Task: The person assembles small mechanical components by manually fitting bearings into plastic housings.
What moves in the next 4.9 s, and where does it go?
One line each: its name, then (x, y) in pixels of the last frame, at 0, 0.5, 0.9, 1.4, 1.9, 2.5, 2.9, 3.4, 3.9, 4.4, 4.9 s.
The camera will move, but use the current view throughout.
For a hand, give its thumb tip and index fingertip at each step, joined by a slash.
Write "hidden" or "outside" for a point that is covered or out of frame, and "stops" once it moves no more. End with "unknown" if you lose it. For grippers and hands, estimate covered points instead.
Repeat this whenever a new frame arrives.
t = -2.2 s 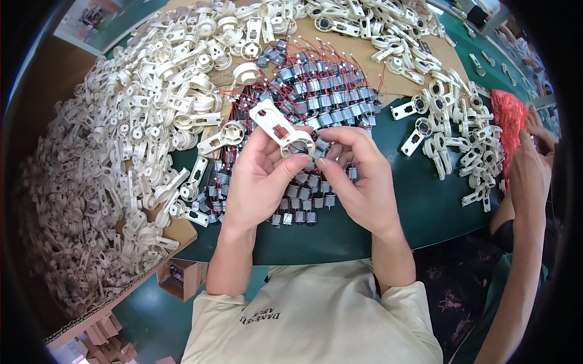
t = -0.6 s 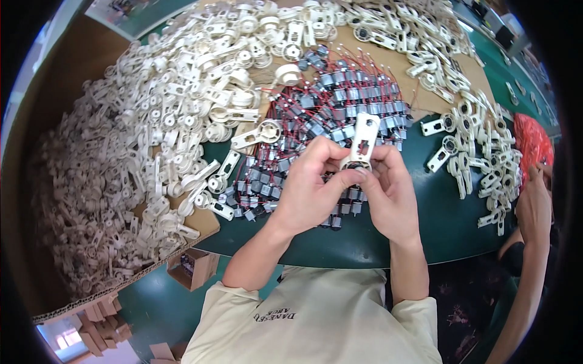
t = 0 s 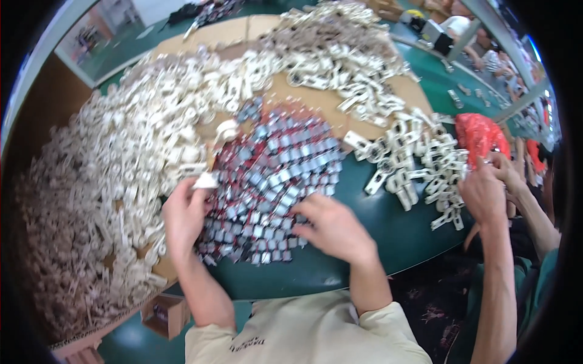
white plastic housing: (205, 182) (236, 184) (272, 199) (278, 186) (249, 166) (264, 168) (286, 179) (289, 180) (289, 182) (291, 178) (278, 185)
small motor with red wires: (349, 177) (386, 151) stops
small motor with red wires: hidden (292, 208) (280, 217) (294, 198) (287, 200) (284, 211) (291, 214) (300, 203) (305, 200) (301, 200) (280, 209)
left hand: (204, 188)/(204, 182) (248, 194)/(232, 178) (263, 193)/(267, 174) (264, 191)/(267, 180) (246, 187)/(243, 167) (262, 195)/(255, 170) (281, 208)/(268, 183) (287, 210)/(276, 189) (287, 211)/(279, 194) (286, 208)/(281, 187) (281, 204)/(282, 190)
right hand: (303, 223)/(303, 210) (294, 208)/(289, 192) (290, 215)/(283, 200) (297, 198)/(299, 183) (284, 219)/(291, 204) (285, 221)/(283, 204) (293, 218)/(292, 201) (299, 211)/(300, 193) (298, 210)/(303, 193) (300, 207)/(305, 195) (292, 212)/(295, 193)

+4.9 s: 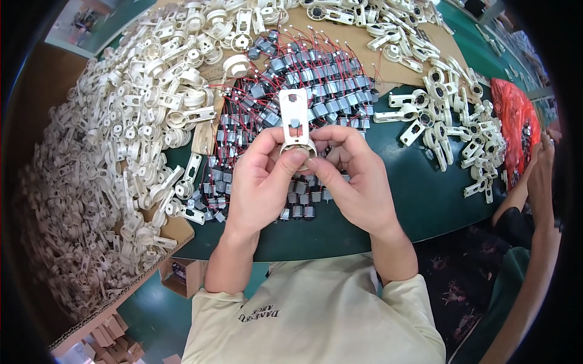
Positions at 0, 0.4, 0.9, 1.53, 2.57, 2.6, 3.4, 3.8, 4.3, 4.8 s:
white plastic housing: (296, 126) (319, 127) (320, 122) (405, 85) (436, 84) stops
white plastic housing: (191, 116) (191, 116) (191, 116) hidden (249, 121) (250, 121) (291, 132) (303, 133) (303, 134) (299, 125)
small motor with red wires: (299, 157) (320, 152) (322, 149) (405, 99) (439, 91) stops
small motor with red wires: hidden hidden hidden hidden (298, 174) (299, 175) (312, 170) (315, 160) (320, 154) (309, 149)
left hand: (300, 151)/(302, 135) (312, 161)/(310, 134) (312, 160)/(309, 132) (205, 113)/(204, 111) (240, 132)/(255, 117) (243, 133)/(256, 117) (299, 171)/(280, 137) (304, 174)/(287, 143) (308, 172)/(294, 147) (303, 165)/(291, 144)
right hand: (314, 162)/(317, 138) (323, 147)/(322, 131) (318, 143)/(319, 130) (410, 109)/(416, 98) (295, 193)/(309, 166) (296, 191)/(310, 165) (310, 177)/(314, 157) (318, 168)/(322, 151) (318, 165)/(327, 148) (315, 159)/(325, 145)

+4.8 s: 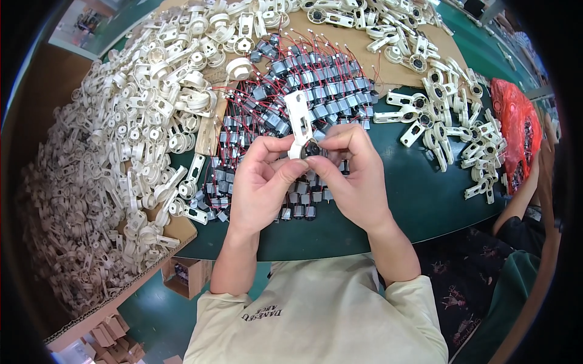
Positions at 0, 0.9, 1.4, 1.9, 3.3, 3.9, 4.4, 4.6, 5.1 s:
white plastic housing: (301, 126) (303, 133) (301, 140) (298, 136) (405, 77) stops
white plastic housing: (239, 68) (239, 68) (239, 68) (239, 68) (246, 71) (228, 108) (282, 132) (274, 127) (277, 124)
small motor with red wires: (311, 149) (306, 157) (316, 157) (311, 157) (417, 84) stops
small motor with red wires: hidden hidden hidden hidden (321, 151) (314, 149) (304, 169) stops
left hand: (304, 165)/(293, 145) (304, 165)/(303, 139) (310, 171)/(303, 152) (303, 169)/(300, 146) (251, 76)/(233, 76) (222, 131)/(231, 119) (288, 161)/(281, 130) (277, 147)/(279, 126) (255, 138)/(275, 121)
right hand: (317, 159)/(327, 145) (317, 155)/(317, 144) (314, 153)/(313, 140) (312, 159)/(310, 138) (330, 157)/(324, 138) (321, 161)/(318, 147) (311, 166)/(308, 166) (307, 170)/(309, 166) (308, 172)/(314, 167)

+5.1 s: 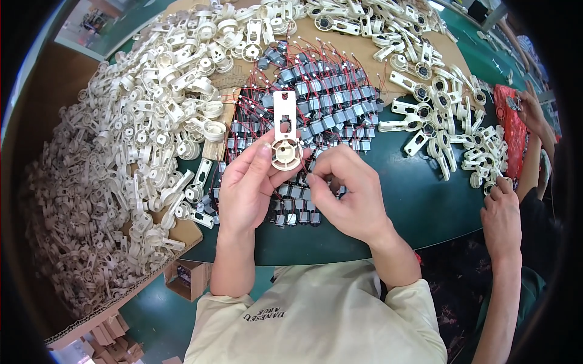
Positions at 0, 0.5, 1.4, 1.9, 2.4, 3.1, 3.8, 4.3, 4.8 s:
white plastic housing: (286, 131) (300, 142) (309, 146) (303, 138) (292, 144) (304, 144) (318, 147) (418, 93) (418, 93)
small motor with red wires: (312, 175) (320, 164) (320, 164) (311, 161) (299, 165) (319, 163) (333, 166) (408, 98) (408, 98)
left hand: (264, 144)/(284, 127) (295, 165)/(291, 139) (311, 179)/(289, 124) (306, 174)/(299, 143) (305, 174)/(302, 146) (311, 173)/(308, 149) (323, 179)/(317, 155) (221, 138)/(208, 128) (243, 134)/(234, 114)
right hand: (315, 178)/(321, 174) (315, 174)/(323, 154) (323, 176)/(330, 159) (317, 174)/(327, 158) (319, 172)/(320, 154) (323, 162)/(325, 149) (327, 162)/(328, 148) (386, 123)/(388, 114) (359, 166)/(365, 162)

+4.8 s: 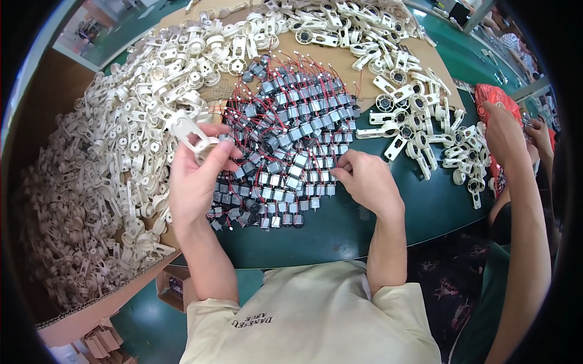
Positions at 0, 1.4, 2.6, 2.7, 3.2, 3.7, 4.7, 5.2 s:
white plastic housing: (194, 137) (264, 141) (283, 146) (282, 147) (285, 140) (280, 143) (296, 145) (290, 139)
small motor with red wires: (339, 170) (300, 170) (301, 166) (301, 166) (298, 163) (288, 166) (305, 166) (300, 163)
left hand: (227, 142)/(218, 124) (267, 159)/(272, 136) (292, 176)/(282, 147) (293, 176)/(282, 147) (292, 173)/(286, 150) (288, 170)/(291, 147) (299, 174)/(299, 152) (292, 171)/(292, 151)
right hand: (339, 170)/(344, 167) (301, 163)/(299, 160) (306, 176)/(303, 157) (307, 177)/(304, 158) (302, 174)/(307, 158) (298, 173)/(299, 150) (303, 161)/(306, 151) (303, 163)/(301, 145)

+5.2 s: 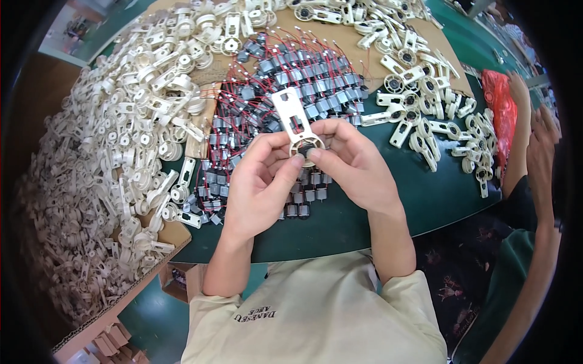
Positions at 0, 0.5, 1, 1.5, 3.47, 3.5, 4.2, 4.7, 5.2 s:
white plastic housing: (298, 126) (342, 113) hidden hidden hidden hidden hidden hidden hidden
white plastic housing: (189, 127) (189, 127) (199, 131) (216, 145) (291, 135) (289, 134) (279, 140) stops
small motor with red wires: (308, 152) (346, 139) hidden hidden hidden hidden hidden hidden hidden
small motor with red wires: hidden hidden (345, 160) (350, 162) (313, 152) (314, 151) (296, 156) stops
left hand: (300, 161)/(298, 138) (285, 150)/(279, 130) (211, 141)/(199, 134) (202, 136)/(208, 119) (295, 166)/(288, 135) (296, 166)/(289, 136) (301, 166)/(293, 132) (300, 167)/(296, 135) (299, 160)/(297, 135)
right hand: (313, 152)/(309, 131) (350, 139)/(353, 122) (348, 168)/(351, 156) (351, 132)/(344, 142) (309, 165)/(310, 146) (309, 163)/(312, 146) (312, 159)/(307, 137) (309, 160)/(311, 147) (311, 161)/(312, 149)

